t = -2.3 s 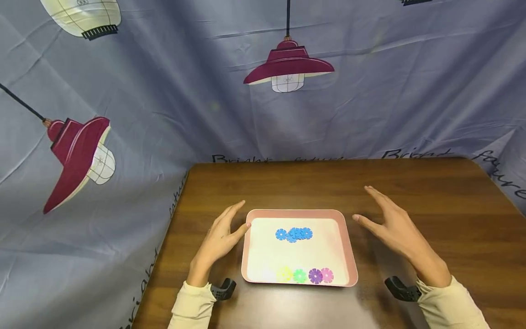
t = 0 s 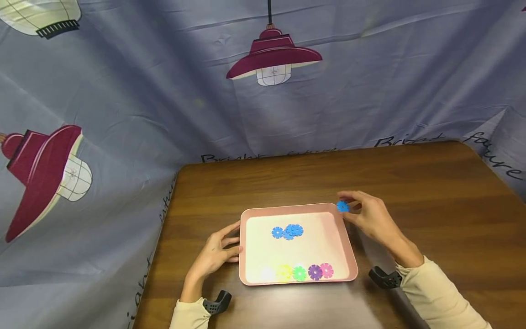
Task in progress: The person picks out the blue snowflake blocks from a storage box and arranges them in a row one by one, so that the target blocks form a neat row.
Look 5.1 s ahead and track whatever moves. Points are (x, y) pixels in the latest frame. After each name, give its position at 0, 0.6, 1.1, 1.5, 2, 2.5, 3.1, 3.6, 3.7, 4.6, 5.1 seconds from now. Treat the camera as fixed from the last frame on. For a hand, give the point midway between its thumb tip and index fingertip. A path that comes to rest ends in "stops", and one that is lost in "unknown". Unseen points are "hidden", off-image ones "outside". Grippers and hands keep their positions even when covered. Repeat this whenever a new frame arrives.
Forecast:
blue snowflake block: (342, 207) (364, 225) stops
blue snowflake block: (297, 230) (297, 230) (297, 230) (297, 230) (297, 230) (297, 230) (296, 230) (297, 230) (298, 227) (378, 210) (381, 222)
right hand: (345, 205) (366, 223) (365, 225) (363, 214) (317, 213) (301, 230) (299, 230) (300, 229) (303, 226) (384, 210) (386, 221)

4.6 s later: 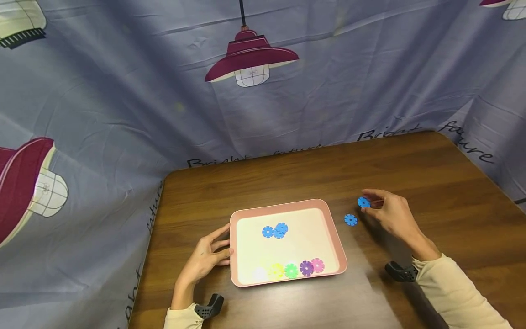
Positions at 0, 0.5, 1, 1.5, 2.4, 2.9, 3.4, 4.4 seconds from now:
blue snowflake block: (363, 202) (367, 213) (367, 216) stops
right hand: (368, 202) (372, 212) (372, 216) (372, 213) (316, 201) (293, 218) (285, 226) (290, 219)

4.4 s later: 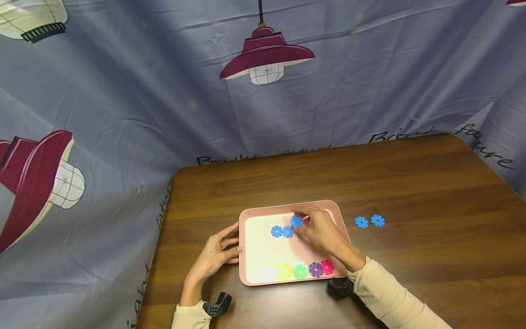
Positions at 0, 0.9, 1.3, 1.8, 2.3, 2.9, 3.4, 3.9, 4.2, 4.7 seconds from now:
blue snowflake block: (297, 221) (387, 205) (394, 214) (394, 218) stops
right hand: (300, 219) (393, 204) (400, 212) (400, 217) (400, 218) (379, 202) (328, 206) (305, 219) (296, 225) (291, 230)

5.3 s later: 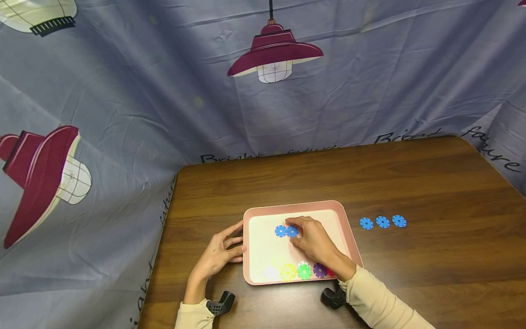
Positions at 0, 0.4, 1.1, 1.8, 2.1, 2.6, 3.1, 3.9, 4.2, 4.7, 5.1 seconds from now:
blue snowflake block: (293, 231) (292, 231) (315, 212) (398, 201) (414, 206) (416, 217) stops
right hand: (294, 231) (293, 231) (318, 212) (403, 198) (419, 202) (421, 213) (420, 216) (396, 195) (355, 193) (309, 206) (291, 218)

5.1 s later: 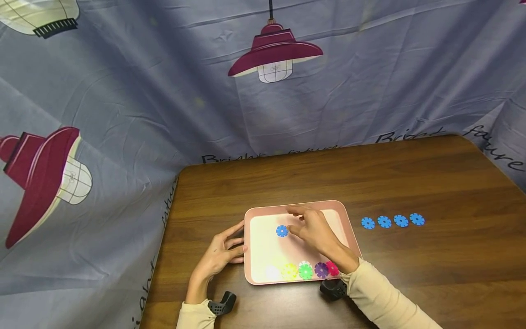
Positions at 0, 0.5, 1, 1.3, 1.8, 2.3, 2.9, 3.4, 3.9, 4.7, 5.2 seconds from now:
blue snowflake block: (282, 231) (282, 231) (282, 231) (282, 231) (282, 231) (282, 231) (282, 231) (303, 214) (358, 197) (437, 199) (437, 210)
right hand: (292, 218) (285, 227) (285, 230) (284, 231) (284, 230) (283, 230) (283, 231) (307, 213) (362, 194) (443, 195) (444, 207)

